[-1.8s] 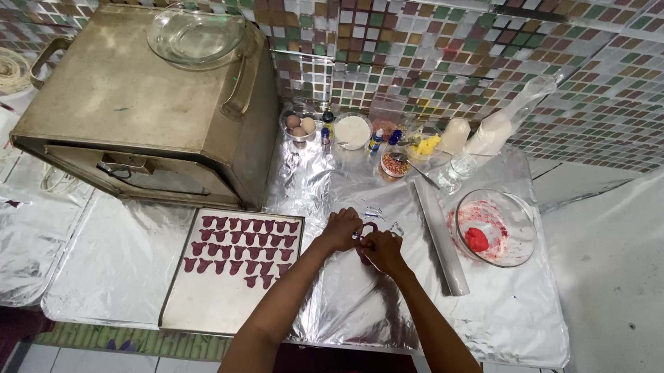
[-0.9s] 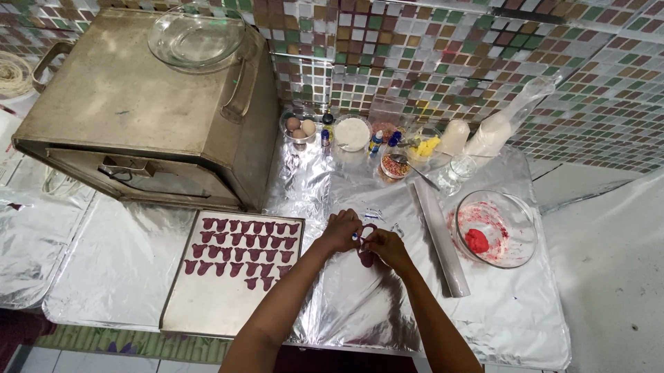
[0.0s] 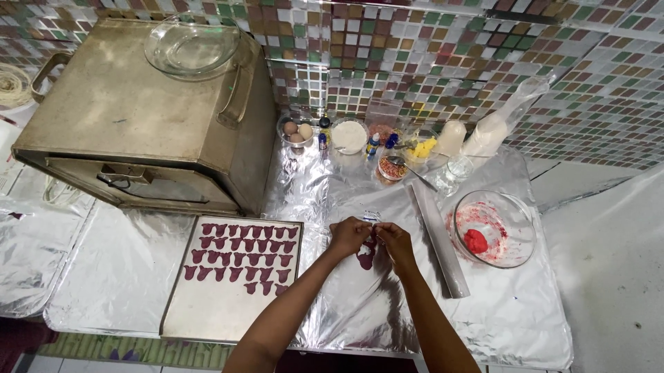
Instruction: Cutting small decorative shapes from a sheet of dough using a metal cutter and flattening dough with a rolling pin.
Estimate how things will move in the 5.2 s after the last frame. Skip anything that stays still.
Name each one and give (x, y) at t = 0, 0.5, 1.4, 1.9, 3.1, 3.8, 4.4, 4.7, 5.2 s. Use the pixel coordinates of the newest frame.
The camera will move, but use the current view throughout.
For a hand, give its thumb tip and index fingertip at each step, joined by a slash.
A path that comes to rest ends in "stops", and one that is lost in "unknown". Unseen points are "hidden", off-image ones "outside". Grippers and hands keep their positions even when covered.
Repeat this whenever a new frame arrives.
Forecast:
small maroon dough cutout: hidden (368, 226) (337, 223) (269, 232) (235, 283) (239, 284) stops
left hand: (368, 226)/(370, 225) (372, 221)/(373, 228) (336, 225)/(336, 221) (273, 235)/(272, 232) (237, 286)/(236, 284) (241, 283)/(239, 282) (242, 285)/(242, 281) (240, 287)/(237, 282) (234, 283)/(233, 281)
right hand: (375, 228)/(374, 225) (379, 225)/(378, 223) (386, 234)/(383, 229) (386, 236)/(382, 231) stops

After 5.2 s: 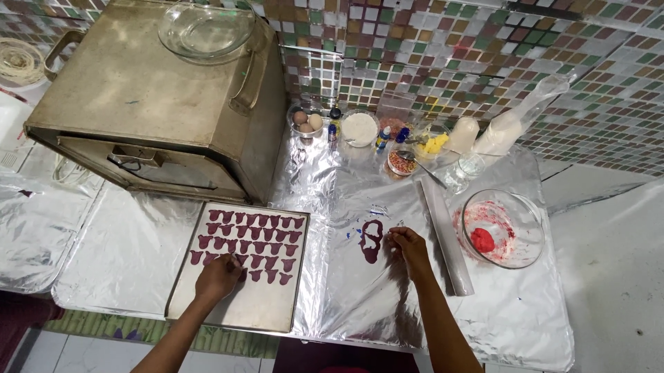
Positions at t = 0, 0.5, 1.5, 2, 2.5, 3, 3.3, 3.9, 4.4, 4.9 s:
maroon dough scrap: (371, 241) (371, 241) (372, 243) (372, 243) (373, 237) (374, 231) (375, 224) (379, 215) (378, 219) (378, 224)
left hand: (239, 271)/(238, 268) (252, 257)/(250, 253) (363, 259)/(366, 248) (366, 252)/(362, 251) (365, 252)/(367, 249) (368, 236)/(367, 234) (363, 235)/(365, 230) (373, 212)/(381, 205) (372, 217)/(379, 207) (378, 217)/(378, 214)
right hand: (394, 235)/(389, 231) (389, 239)/(387, 233) (379, 254)/(377, 249) (368, 266)/(371, 252) (376, 245)/(377, 245) (373, 243)/(374, 237) (381, 226)/(381, 222) (380, 219)/(379, 216) (375, 225)/(378, 212) (381, 229)/(375, 217)

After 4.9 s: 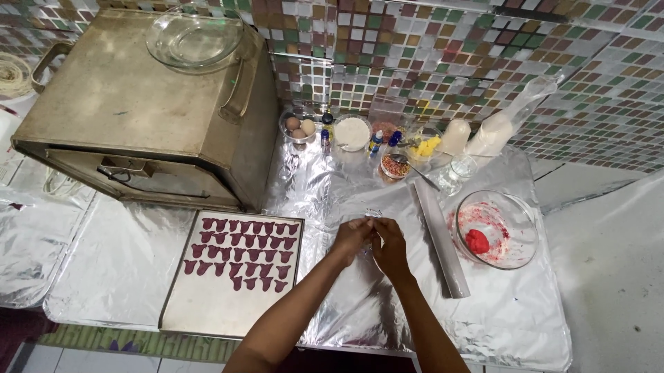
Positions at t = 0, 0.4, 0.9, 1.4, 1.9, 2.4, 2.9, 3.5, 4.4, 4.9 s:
maroon dough scrap: (372, 228) (374, 231) (374, 233) (373, 236) (375, 236) (377, 240) (375, 237) (380, 243) stops
left hand: (372, 221)/(373, 218) (372, 227)/(377, 223) (373, 228)/(381, 222) (371, 223)/(376, 223) (372, 230)/(374, 227) (374, 232)/(381, 232) (373, 234)/(377, 229) (381, 241)/(383, 235) (383, 238)/(380, 235) (376, 241)/(378, 238)
right hand: (375, 233)/(369, 221) (376, 233)/(376, 222) (377, 236)/(376, 222) (376, 234)/(378, 232) (378, 239)/(373, 228) (374, 238)/(376, 232) (376, 244)/(373, 227) (377, 242)/(382, 243) (380, 239)/(380, 241) (373, 247)/(377, 240)

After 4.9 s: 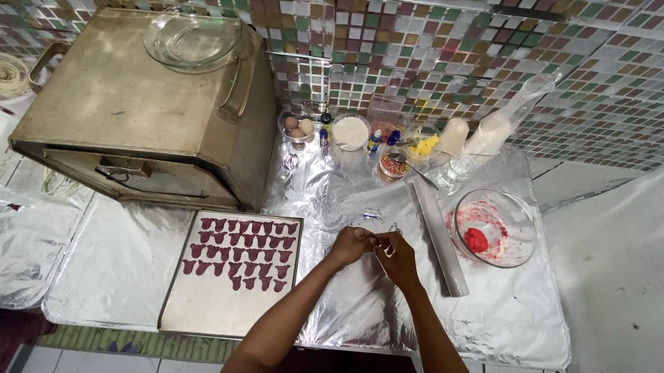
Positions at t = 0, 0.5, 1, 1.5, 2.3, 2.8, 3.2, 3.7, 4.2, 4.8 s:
left hand: (375, 240)/(377, 238) (374, 237)/(382, 241) (375, 239)/(379, 234) (381, 238)/(378, 229) (375, 233)/(377, 235) (372, 234)/(380, 228) (381, 237)/(385, 231) (377, 236)/(383, 229) (378, 236)/(381, 223) (374, 237)/(374, 214)

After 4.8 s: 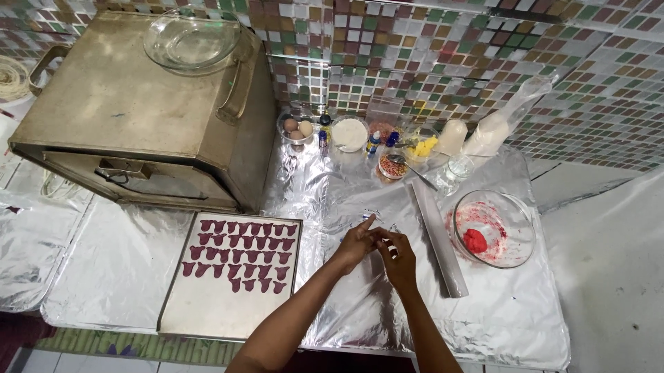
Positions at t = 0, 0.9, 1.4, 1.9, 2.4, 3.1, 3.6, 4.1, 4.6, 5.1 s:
maroon dough scrap: (376, 238) (377, 244) (371, 248) (373, 244) (372, 250) (377, 248) (374, 245) (371, 248) (364, 252) (366, 253)
left hand: (373, 238)/(373, 215) (372, 238)/(381, 233) (370, 237)/(373, 227) (371, 239)/(376, 237) (374, 243)/(381, 242) (377, 246)/(376, 243) (373, 247)/(372, 242) (369, 249)/(370, 243) (362, 255)/(362, 255) (362, 253)/(363, 249)
right hand: (379, 242)/(381, 230) (375, 246)/(378, 242) (369, 252)/(374, 242) (372, 250)/(375, 237) (366, 254)/(375, 246) (380, 247)/(377, 233) (376, 247)/(373, 239) (372, 250)/(371, 243) (369, 255)/(367, 252) (426, 252)/(439, 237)

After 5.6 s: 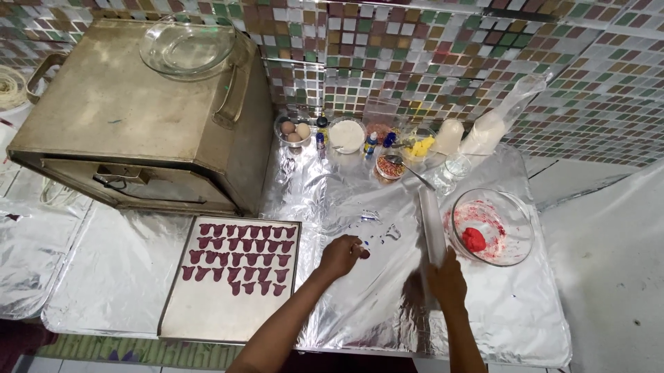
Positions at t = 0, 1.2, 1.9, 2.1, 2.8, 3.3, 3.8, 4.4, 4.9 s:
pale grey rolling pin: (435, 243) (410, 272) (434, 261) (435, 259) (414, 263) (371, 250) (396, 248) (399, 241) (380, 246)
small metal cookie cutter: (392, 233) hidden (396, 226) (405, 219) stops
left hand: (359, 246)/(361, 245) (366, 251)/(370, 241) (387, 238)/(397, 232) (394, 225)/(399, 229) (361, 225)/(366, 187) (324, 247)/(331, 229) (338, 247)/(326, 227) (366, 244)/(365, 236) (350, 238)/(348, 220)
right hand: (428, 257)/(449, 248) (413, 297)/(419, 269) (427, 284)/(440, 262) (430, 283)/(442, 260) (414, 283)/(407, 267) (391, 271)/(389, 243) (407, 268)/(410, 243) (406, 263)/(415, 242) (395, 264)/(394, 239)

